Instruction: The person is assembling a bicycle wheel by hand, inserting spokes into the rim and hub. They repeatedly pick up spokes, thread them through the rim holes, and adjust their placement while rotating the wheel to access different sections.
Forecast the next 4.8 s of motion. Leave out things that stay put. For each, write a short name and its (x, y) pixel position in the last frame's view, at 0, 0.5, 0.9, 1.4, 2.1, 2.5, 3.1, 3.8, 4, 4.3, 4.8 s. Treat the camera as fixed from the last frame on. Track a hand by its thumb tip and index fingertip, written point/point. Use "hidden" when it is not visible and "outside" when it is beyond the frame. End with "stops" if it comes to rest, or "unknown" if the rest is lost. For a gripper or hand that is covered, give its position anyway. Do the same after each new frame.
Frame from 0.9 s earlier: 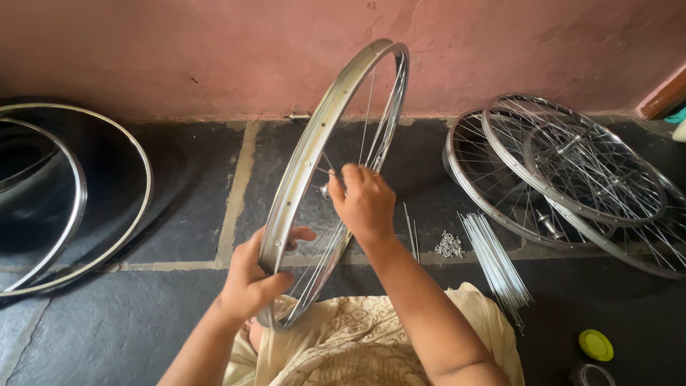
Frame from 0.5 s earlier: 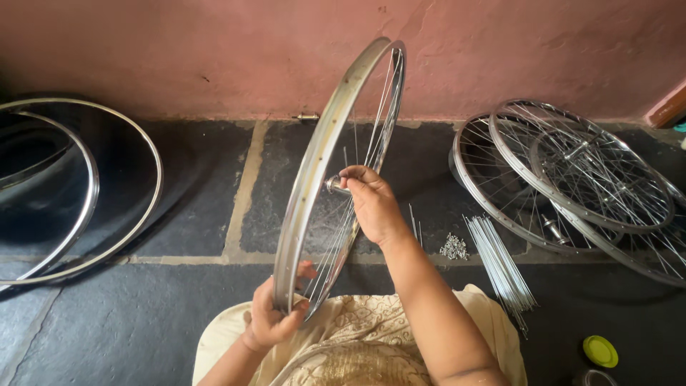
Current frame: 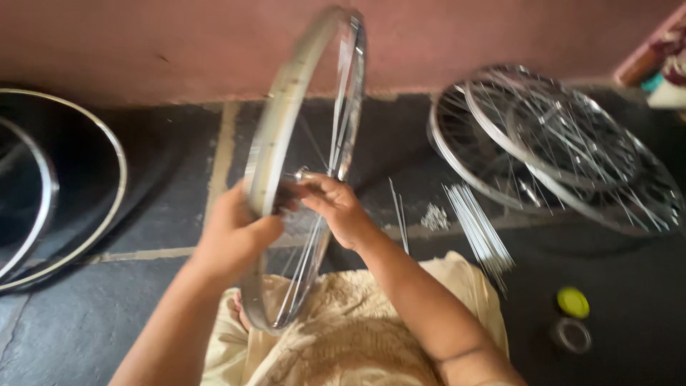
partly spoked silver bicycle wheel: (305, 172) (276, 171) (262, 165) (265, 163) (324, 146) (335, 162) (347, 163) (333, 165) (333, 166) (342, 164) (350, 161)
small metal spoke nipple: hidden hidden hidden hidden hidden (376, 314) hidden hidden hidden hidden (411, 211)
left hand: (277, 223)/(288, 191) (236, 277)/(241, 239) (212, 261)/(215, 203) (209, 258)/(217, 202) (352, 173)/(342, 152) (355, 205)/(375, 189) (375, 216)/(382, 224) (382, 228)/(385, 231) (375, 222)/(383, 222) (366, 212)/(373, 214) (382, 202)/(389, 201)
right hand: (305, 199)/(298, 187) (413, 215)/(416, 203) (425, 235)/(439, 227) (436, 231)/(438, 228) (386, 266)/(385, 263) (377, 318)/(378, 308) (386, 323)/(387, 314) (377, 333)/(377, 326) (382, 330)/(381, 321) (401, 316)/(402, 304) (418, 216)/(421, 203)

